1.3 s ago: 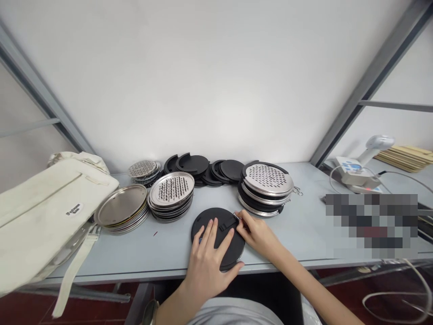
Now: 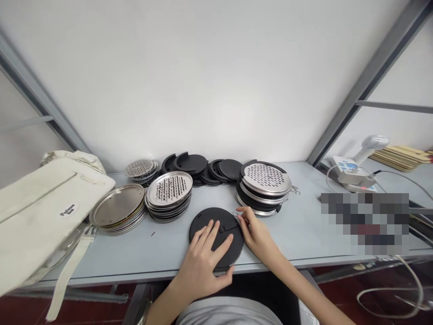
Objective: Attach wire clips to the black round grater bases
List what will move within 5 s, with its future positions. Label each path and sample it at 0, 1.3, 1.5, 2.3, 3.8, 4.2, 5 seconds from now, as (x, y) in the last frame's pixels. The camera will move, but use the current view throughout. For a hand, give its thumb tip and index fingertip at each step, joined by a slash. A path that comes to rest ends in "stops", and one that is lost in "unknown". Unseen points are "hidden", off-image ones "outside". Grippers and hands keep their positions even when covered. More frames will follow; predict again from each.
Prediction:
right hand: (241, 217)/(236, 214) (241, 226)/(236, 221) (241, 227)/(237, 221) (242, 220)/(239, 217) (243, 226)/(235, 219) stops

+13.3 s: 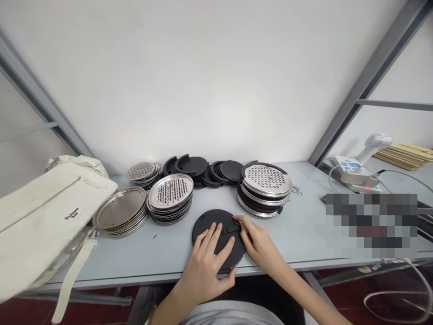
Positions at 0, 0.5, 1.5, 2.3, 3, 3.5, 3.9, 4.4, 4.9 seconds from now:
right hand: (242, 227)/(233, 219) (243, 228)/(236, 223) (244, 229)/(235, 221) (245, 227)/(237, 223) (245, 225)/(242, 227) (244, 225)/(244, 228) stops

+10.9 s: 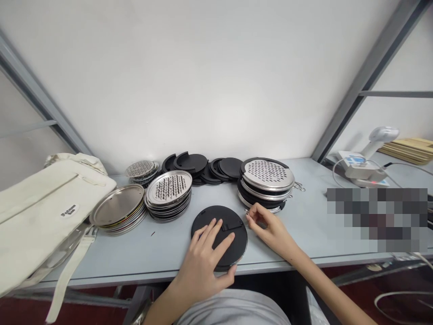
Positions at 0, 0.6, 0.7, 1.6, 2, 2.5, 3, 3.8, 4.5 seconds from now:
black round grater base: (219, 237) (219, 236) (219, 236) (219, 236) (219, 236) (219, 236) (219, 236) (219, 236) (223, 252)
metal wire clip: (248, 213) (248, 212) (247, 211) (248, 210) (243, 214) (240, 218) (241, 219) (241, 219) (230, 217)
left hand: (228, 263)/(234, 235) (228, 262)/(235, 236) (229, 263)/(235, 235) (229, 263)/(235, 235) (230, 263)/(235, 236) (229, 262)/(235, 235) (228, 263)/(235, 235) (228, 263)/(235, 235) (241, 282)/(239, 245)
right hand: (247, 216)/(252, 221) (249, 215)/(252, 217) (249, 215)/(252, 217) (251, 213)/(250, 216) (247, 215)/(245, 211) (245, 217)/(243, 222) (243, 220)/(239, 219) (241, 225)/(239, 222) (233, 222)/(226, 213)

